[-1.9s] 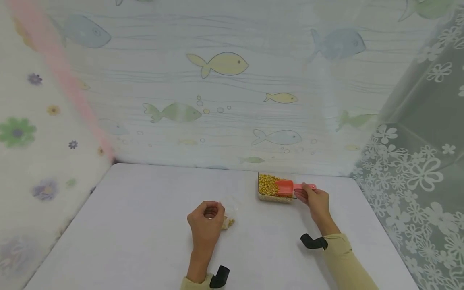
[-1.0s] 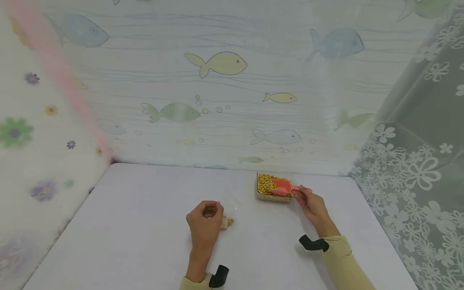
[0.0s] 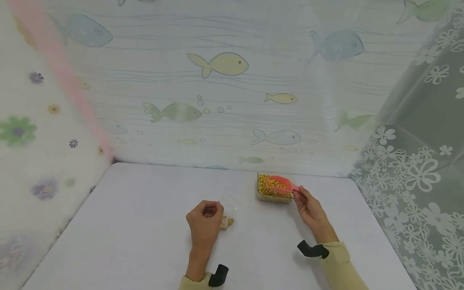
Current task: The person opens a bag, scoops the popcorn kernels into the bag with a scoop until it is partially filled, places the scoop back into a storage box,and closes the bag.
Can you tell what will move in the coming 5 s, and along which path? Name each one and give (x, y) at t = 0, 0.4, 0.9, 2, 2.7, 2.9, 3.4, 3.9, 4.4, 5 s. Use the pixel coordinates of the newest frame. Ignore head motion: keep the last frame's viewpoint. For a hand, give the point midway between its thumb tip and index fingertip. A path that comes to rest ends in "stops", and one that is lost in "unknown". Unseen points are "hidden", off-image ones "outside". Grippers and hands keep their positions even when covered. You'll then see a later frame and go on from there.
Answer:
pink plastic scoop: (281, 185) (276, 188) (258, 202) (239, 204) (236, 205) (235, 205) (235, 204) (234, 203) (238, 202) (254, 192)
right hand: (298, 187) (293, 190) (277, 199) (259, 199) (252, 198) (250, 197) (250, 197) (246, 195) (251, 195) (271, 189)

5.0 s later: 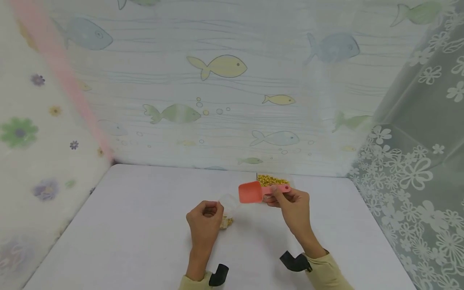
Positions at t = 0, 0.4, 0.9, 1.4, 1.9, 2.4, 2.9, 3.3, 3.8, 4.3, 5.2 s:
pink plastic scoop: (252, 192) (273, 185) (285, 186) (285, 186) (284, 188) (282, 187) (281, 186) (281, 184) (283, 183) (277, 186) (247, 202)
right hand: (269, 188) (290, 182) (297, 183) (296, 182) (296, 185) (295, 186) (295, 187) (298, 187) (299, 186) (294, 188) (266, 198)

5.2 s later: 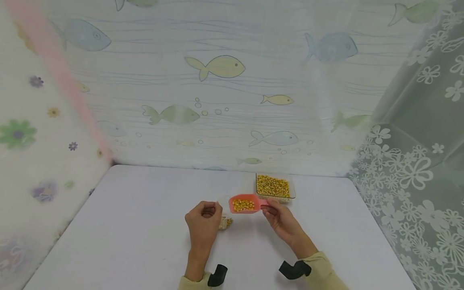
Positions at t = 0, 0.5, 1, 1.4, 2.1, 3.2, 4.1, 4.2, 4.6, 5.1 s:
pink plastic scoop: (246, 204) (241, 203) (239, 206) (237, 205) (234, 204) (233, 203) (249, 199) (252, 199) (276, 188) (291, 181)
right hand: (266, 200) (260, 199) (257, 202) (254, 201) (248, 198) (242, 196) (265, 194) (270, 193) (294, 184) (307, 178)

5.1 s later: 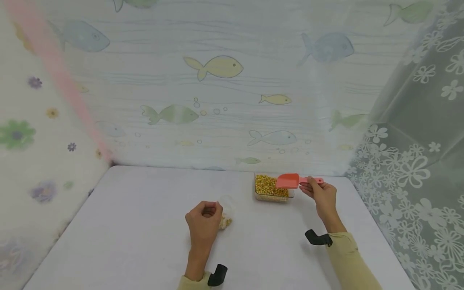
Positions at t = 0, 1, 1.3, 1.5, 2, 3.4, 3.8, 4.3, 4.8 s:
pink plastic scoop: (289, 180) (283, 184) (282, 185) (282, 186) (281, 187) (283, 181) (278, 187) (265, 197) (247, 204)
right hand: (305, 178) (294, 178) (293, 180) (293, 182) (293, 184) (300, 184) (294, 189) (282, 196) (265, 199)

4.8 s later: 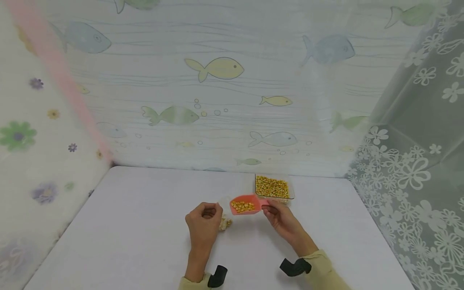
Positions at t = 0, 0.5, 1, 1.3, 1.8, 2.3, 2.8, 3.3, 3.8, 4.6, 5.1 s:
pink plastic scoop: (247, 205) (238, 204) (236, 205) (234, 206) (232, 205) (231, 204) (233, 204) (253, 198) (281, 190) stops
right hand: (266, 200) (257, 200) (253, 201) (249, 200) (245, 198) (241, 197) (246, 197) (270, 194) (296, 188) (296, 182) (294, 185)

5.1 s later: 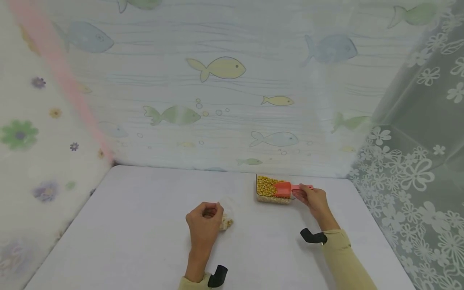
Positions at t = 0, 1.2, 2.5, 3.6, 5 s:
pink plastic scoop: (285, 189) (282, 188) (280, 187) (246, 203) (233, 205)
right hand: (295, 185) (296, 189) (298, 190) (266, 201) (245, 199)

